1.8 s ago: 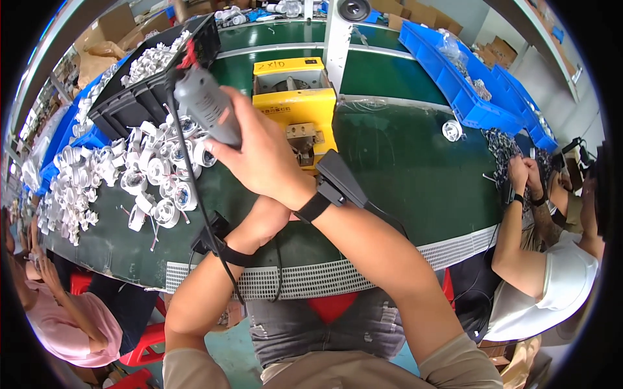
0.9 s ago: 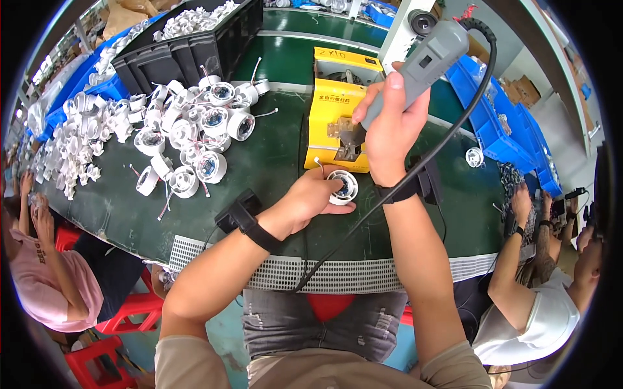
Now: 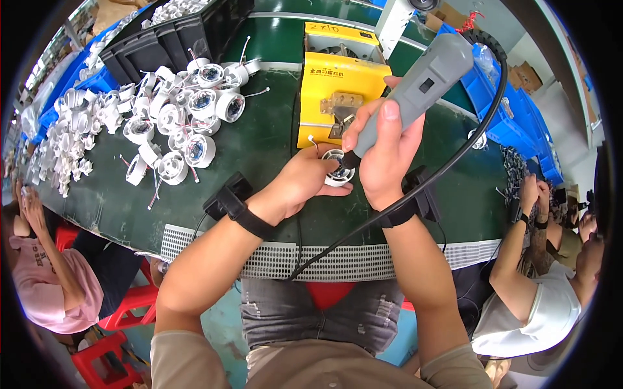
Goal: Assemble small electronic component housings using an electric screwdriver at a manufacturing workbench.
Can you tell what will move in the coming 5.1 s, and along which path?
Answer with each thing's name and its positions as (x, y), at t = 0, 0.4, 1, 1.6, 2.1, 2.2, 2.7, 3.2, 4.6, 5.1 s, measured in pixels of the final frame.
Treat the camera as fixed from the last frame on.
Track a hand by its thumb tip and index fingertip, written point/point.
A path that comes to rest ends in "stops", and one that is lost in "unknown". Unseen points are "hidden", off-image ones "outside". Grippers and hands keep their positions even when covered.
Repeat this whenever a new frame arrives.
gray electric screwdriver: (414, 95) (408, 105) (285, 54) stops
round white wired housing: (477, 139) (477, 139) (470, 133) (351, 166) (336, 159) (340, 160) (337, 174) (341, 163) (353, 164) (340, 165)
left hand: (337, 158)/(345, 156) (333, 167)/(341, 160) (258, 147)/(257, 148) (336, 154)/(360, 160) (344, 186)/(347, 135) (342, 164)/(349, 134) (343, 168)/(347, 152) (326, 139)/(343, 141) (344, 161)/(353, 123) (341, 163)/(349, 142)
right hand: (392, 99)/(387, 77) (382, 126)/(372, 91) (462, 132)/(476, 132) (338, 186)/(349, 148) (367, 161)/(364, 162) (363, 165)/(363, 167) (349, 187)/(361, 182) (367, 165)/(370, 153) (352, 167)/(359, 143) (349, 145)/(353, 124)

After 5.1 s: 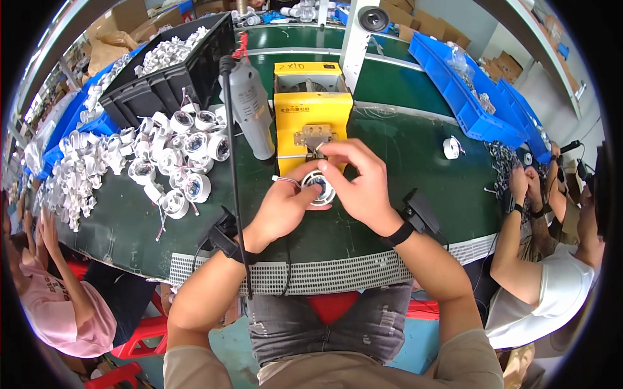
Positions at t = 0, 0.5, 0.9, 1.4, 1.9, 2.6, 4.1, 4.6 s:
gray electric screwdriver: (251, 107) (304, 76) (364, 75) (359, 84) (355, 119) (359, 125) (258, 106) (258, 106)
round white wired housing: (317, 188) (311, 201) (319, 191) (318, 191) (318, 190) (301, 198) hidden hidden
round white wired housing: (452, 148) (452, 148) (452, 148) (452, 148) (452, 148) (452, 148) (303, 187) (307, 188)
left hand: (320, 186)/(327, 166) (315, 178)/(325, 171) (317, 185)/(326, 180) (316, 185)/(324, 179) (315, 184)/(325, 178) (304, 193)/(312, 189) (298, 172)/(316, 168) (298, 165)/(319, 168)
right hand: (324, 169)/(324, 150) (276, 110)/(306, 75) (350, 78)/(362, 65) (342, 92)/(349, 79) (337, 130)/(343, 108) (344, 151)/(338, 118) (335, 181)/(328, 179) (328, 197)/(325, 197)

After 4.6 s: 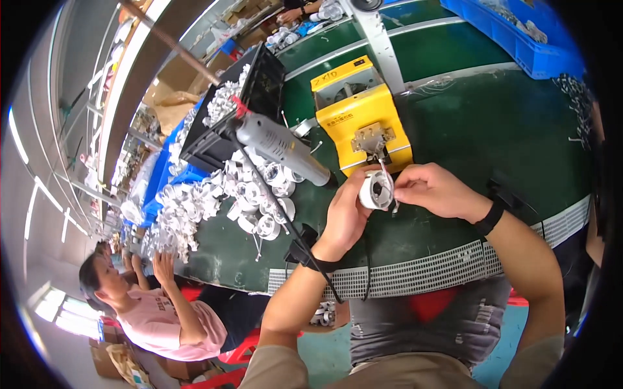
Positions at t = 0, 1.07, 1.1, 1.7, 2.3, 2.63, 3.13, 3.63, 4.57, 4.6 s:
gray electric screwdriver: (282, 148) (282, 148) (282, 148) (282, 148) (282, 148) (282, 148) (282, 148) (282, 148) (373, 46) (368, 50)
round white wired housing: (377, 191) (379, 190) (382, 190) (388, 183) (387, 187) (376, 192) (393, 193) (387, 193) (380, 193) (379, 194)
left hand: (359, 171)/(383, 168) (352, 169)/(376, 171) (352, 169)/(375, 171) (348, 169)/(366, 161) (373, 179)/(385, 153) (370, 182)/(382, 155) (385, 194)/(381, 163) (371, 192)/(377, 180) (391, 191)/(399, 179) (390, 192)/(398, 180)
right hand: (397, 196)/(395, 196) (399, 185)/(402, 185) (398, 183)/(402, 183) (393, 186)/(392, 171) (398, 184)/(392, 172) (396, 188)/(395, 177) (391, 191)/(387, 173) (328, 168)/(340, 110) (376, 73)/(385, 52) (373, 74)/(382, 55)

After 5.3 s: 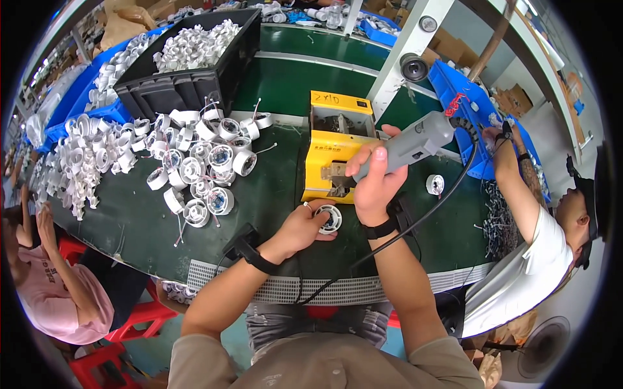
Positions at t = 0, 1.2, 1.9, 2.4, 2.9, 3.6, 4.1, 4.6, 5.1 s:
gray electric screwdriver: (407, 146) (388, 180) (389, 179) (378, 177) (351, 192) (300, 155) stops
round white wired housing: (328, 219) (326, 218) (327, 218) (323, 221) (299, 233) hidden hidden hidden hidden
round white wired housing: (435, 184) (435, 184) (435, 184) (435, 184) (435, 184) (402, 153) (366, 217) (344, 214) (342, 223)
left hand: (329, 213)/(336, 206) (328, 211)/(335, 205) (328, 211)/(334, 206) (325, 211)/(332, 205) (304, 216)/(311, 210) (253, 202)/(251, 205) (343, 241)/(351, 208) (340, 230)/(340, 197) (338, 217)/(349, 206)
right hand: (380, 147)/(382, 127) (359, 186)/(363, 164) (363, 185)/(363, 164) (341, 189)/(348, 168) (328, 213)/(337, 178) (390, 159)/(393, 152) (365, 198)/(360, 192) (362, 209)/(347, 209) (375, 221)/(371, 223)

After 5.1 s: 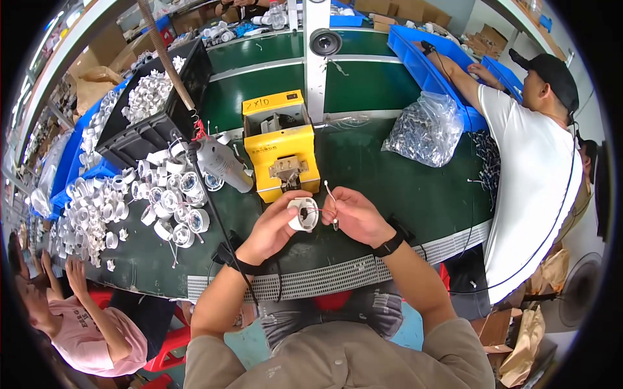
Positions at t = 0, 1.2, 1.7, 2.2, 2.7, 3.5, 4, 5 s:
gray electric screwdriver: (224, 164) (224, 164) (224, 164) (224, 164) (224, 164) (304, 125) (306, 141) (319, 170)
round white wired housing: (303, 214) (308, 207) (313, 212) (316, 215) (313, 212) (309, 208) stops
left hand: (296, 209)/(309, 195) (296, 207)/(305, 183) (309, 215)/(315, 185) (313, 215)/(314, 184) (313, 212)/(320, 200) (309, 202)/(318, 197) stops
right hand: (336, 203)/(334, 207) (328, 207)/(322, 202) (321, 214)/(324, 205) (319, 212)/(320, 197) (237, 184)/(249, 139) (303, 129)/(316, 103) (305, 148)/(315, 124) (318, 174)/(325, 146)

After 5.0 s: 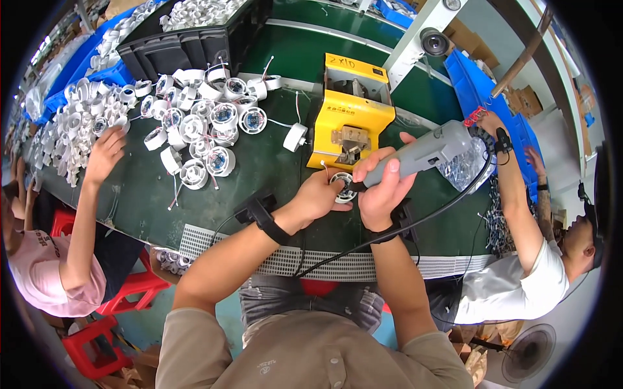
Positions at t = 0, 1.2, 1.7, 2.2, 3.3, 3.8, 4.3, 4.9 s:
gray electric screwdriver: (417, 156) (350, 143) (339, 133) (314, 140) (313, 149) (315, 144) (320, 153) (304, 163)
round white wired housing: (342, 187) hidden (254, 154) hidden hidden hidden hidden hidden
left hand: (345, 180)/(351, 176) (327, 175)/(330, 163) (254, 144)/(257, 145) (217, 123)/(205, 107) (274, 156)/(254, 123) (282, 149)/(283, 122) (298, 170)/(290, 147) (293, 198)/(276, 152)
right hand: (393, 158)/(400, 133) (326, 166)/(356, 133) (331, 163)/(356, 132) (314, 168)/(351, 129) (303, 187)/(332, 135) (303, 183)/(322, 135) (317, 169)/(328, 144) (304, 185)/(320, 153)

